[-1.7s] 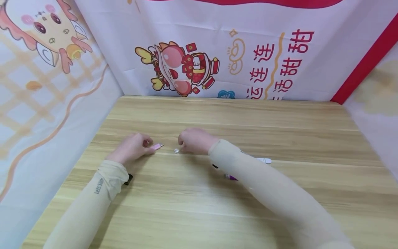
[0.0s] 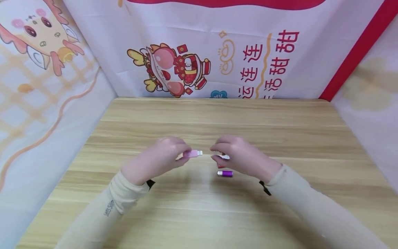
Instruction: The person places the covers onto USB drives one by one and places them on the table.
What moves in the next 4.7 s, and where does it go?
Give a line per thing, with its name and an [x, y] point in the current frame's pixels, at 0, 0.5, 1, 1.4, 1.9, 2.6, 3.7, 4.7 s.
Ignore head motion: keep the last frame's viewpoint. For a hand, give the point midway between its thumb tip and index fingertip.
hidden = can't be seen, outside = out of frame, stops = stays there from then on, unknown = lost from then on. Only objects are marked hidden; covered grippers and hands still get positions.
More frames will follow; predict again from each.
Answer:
pink USB drive: [193, 154] [219, 167] [232, 171] [235, 172] [237, 173] [238, 174] [244, 171] [259, 168]
clear USB cap: [215, 154] [241, 165] [249, 171] [252, 173] [251, 174] hidden [253, 171] [266, 168]
left hand: [188, 157] [213, 169] [225, 172] [229, 173] [230, 173] [235, 174] [235, 171] [248, 168]
right hand: [208, 156] [234, 166] [243, 172] [245, 172] [243, 175] [242, 177] [247, 174] [259, 170]

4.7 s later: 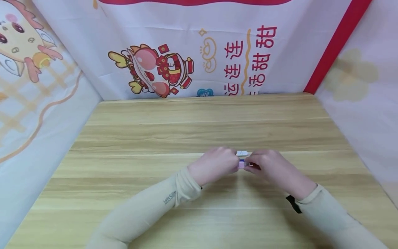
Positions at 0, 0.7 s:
left hand: [230, 165] [240, 169]
right hand: [241, 166] [246, 172]

